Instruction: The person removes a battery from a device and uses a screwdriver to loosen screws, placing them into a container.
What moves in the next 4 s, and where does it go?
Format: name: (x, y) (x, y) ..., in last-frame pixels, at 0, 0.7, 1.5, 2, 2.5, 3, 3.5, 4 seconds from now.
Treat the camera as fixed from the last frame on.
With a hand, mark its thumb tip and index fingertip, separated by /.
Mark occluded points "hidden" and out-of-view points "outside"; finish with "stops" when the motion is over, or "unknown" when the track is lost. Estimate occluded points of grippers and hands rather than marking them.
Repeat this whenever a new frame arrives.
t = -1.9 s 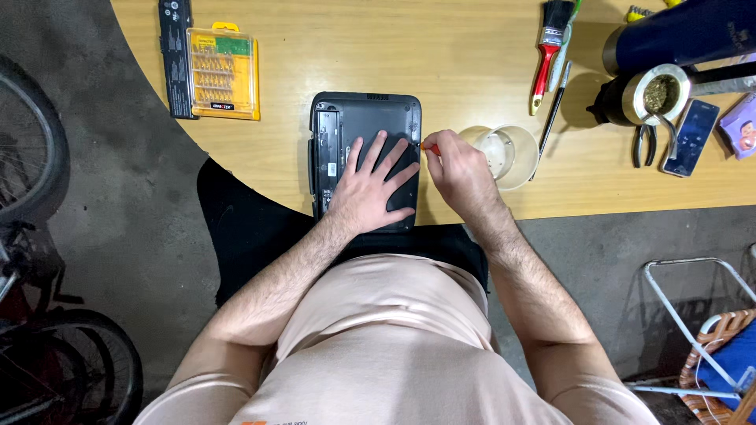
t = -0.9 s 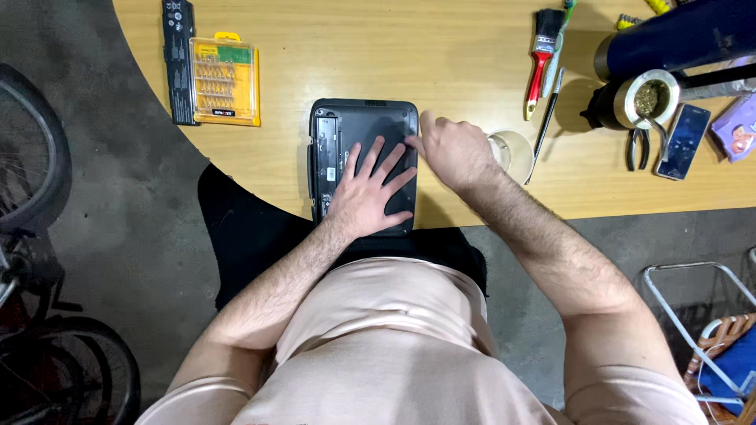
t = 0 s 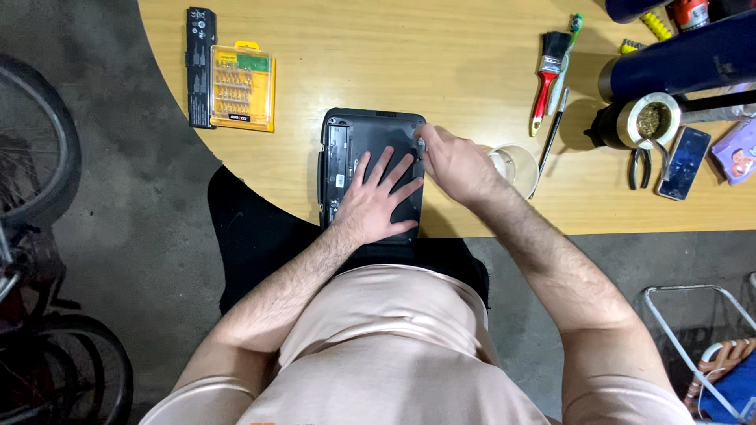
orange-handled screwdriver: (424, 148) (425, 148) (426, 155) (429, 154) (436, 158) (494, 195) (531, 198) (528, 190)
right hand: (424, 156)/(423, 140) (423, 151)/(428, 143) (422, 163)/(410, 156) (421, 158)/(428, 144) (436, 163)/(427, 150) (486, 200)/(501, 206) (517, 188)/(517, 182) (516, 182)/(523, 194)

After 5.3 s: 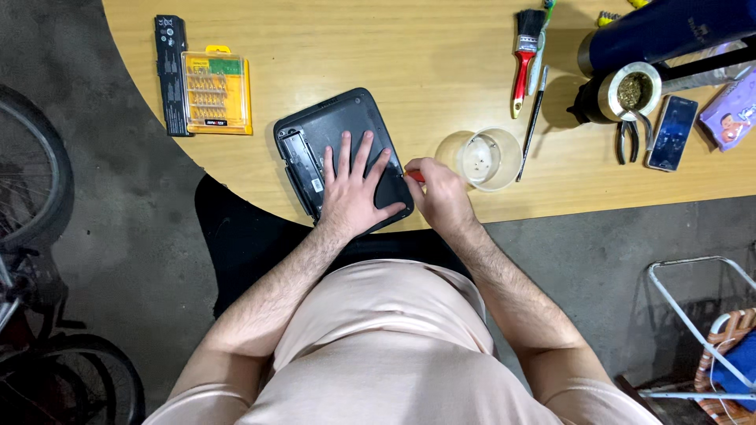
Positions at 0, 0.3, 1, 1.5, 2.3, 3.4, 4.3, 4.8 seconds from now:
orange-handled screwdriver: (415, 176) (408, 176) (408, 172) (403, 170) stops
left hand: (406, 209)/(389, 151) (391, 206)/(379, 148) stops
right hand: (407, 177)/(405, 168) (405, 180)/(400, 174) (402, 169)/(409, 162) (397, 171)/(402, 164) (397, 171)/(395, 167) (401, 183)/(387, 173) (400, 173)/(402, 162) (401, 176)/(398, 171)

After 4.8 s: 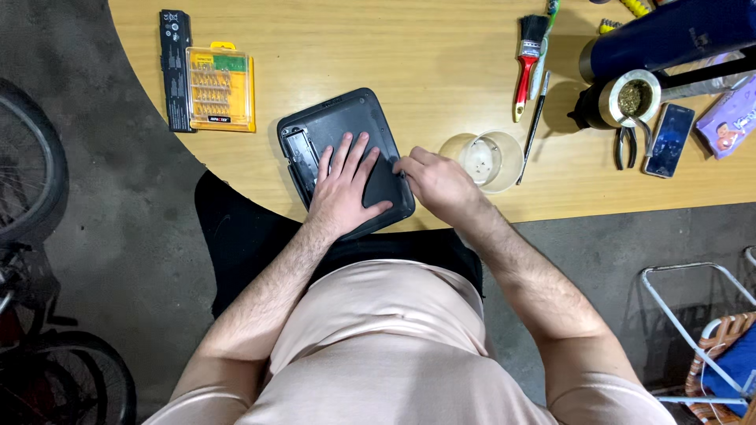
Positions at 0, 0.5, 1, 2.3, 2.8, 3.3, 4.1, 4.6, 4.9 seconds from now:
orange-handled screwdriver: (405, 172) (433, 198) (427, 190) (413, 177) (409, 172) (436, 188) (426, 187) (424, 188) (415, 177)
left hand: (391, 206)/(378, 150) (394, 200)/(387, 165) (398, 202)/(395, 168) stops
right hand: (405, 177)/(402, 171) (424, 199)/(421, 191) (421, 188)/(416, 185) (414, 177)/(404, 180) (408, 177)/(404, 165) (427, 186)/(426, 184) (420, 184)/(417, 186) (419, 187)/(415, 187) (410, 179)/(407, 169)

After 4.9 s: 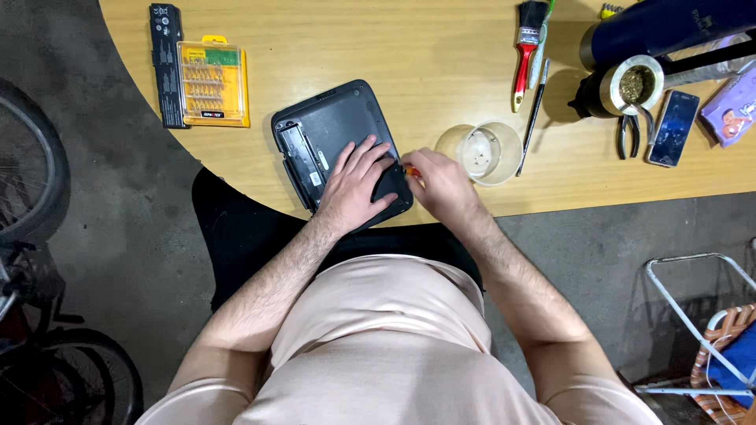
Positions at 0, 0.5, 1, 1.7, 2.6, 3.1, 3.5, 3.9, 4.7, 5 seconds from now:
orange-handled screwdriver: (412, 171) (404, 160) (406, 165) (424, 178) (424, 185) (424, 185) (427, 184) (427, 181) stops
right hand: (407, 174)/(404, 164) (401, 162)/(405, 152) (408, 171)/(403, 162) (418, 179)/(415, 171) (417, 183)/(418, 182) (417, 183)/(418, 184) (419, 182)/(421, 183) (414, 177)/(427, 168) (410, 172)/(419, 171) (410, 173)/(419, 173)

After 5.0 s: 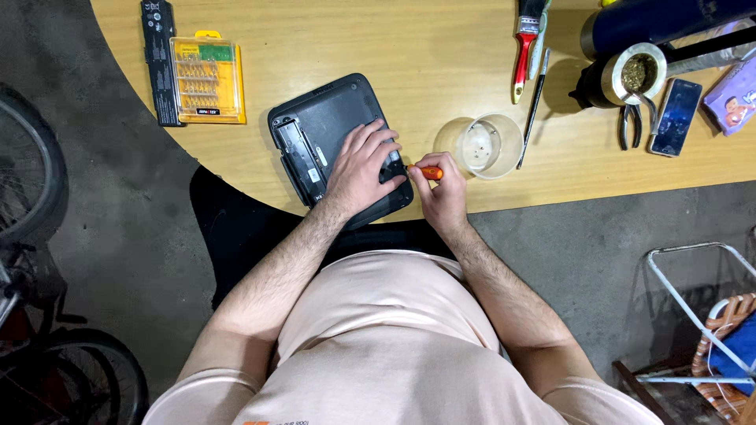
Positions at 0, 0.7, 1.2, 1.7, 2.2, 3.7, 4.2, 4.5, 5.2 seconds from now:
orange-handled screwdriver: (425, 171) (424, 170) (422, 168) (416, 154) (418, 156) (415, 158) (431, 174) (426, 179) (427, 180)
right hand: (411, 166)/(420, 166) (411, 167)/(417, 167) (411, 166)/(416, 165) (406, 152)/(412, 147) (410, 154)/(412, 151) (406, 160)/(409, 143) (423, 172)/(418, 165) (416, 175)/(414, 170) (419, 175)/(419, 173)

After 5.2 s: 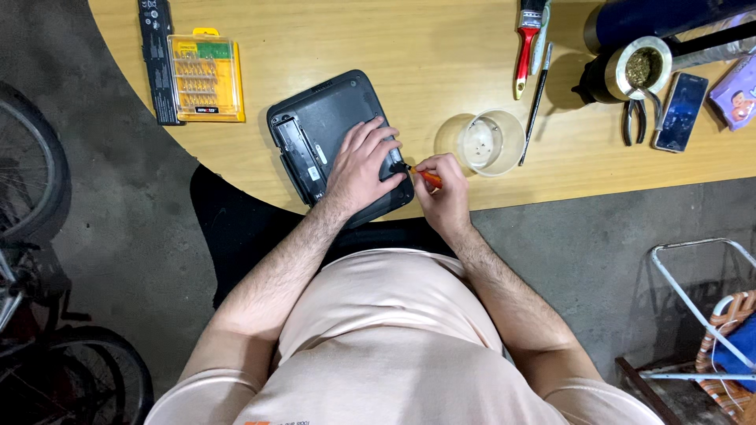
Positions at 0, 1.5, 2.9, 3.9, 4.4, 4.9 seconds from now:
orange-handled screwdriver: (428, 177) (421, 176) (429, 185) (441, 198) (441, 180) (428, 174)
left hand: (403, 177)/(399, 146) (402, 177)/(400, 146) (406, 167)/(404, 167) (401, 202)/(399, 161) (407, 193)/(402, 148) (400, 188)/(401, 149)
right hand: (419, 173)/(419, 170) (417, 179)/(410, 168) (421, 183)/(415, 172) (434, 199)/(431, 187) (434, 177)/(436, 169) (424, 173)/(419, 169)

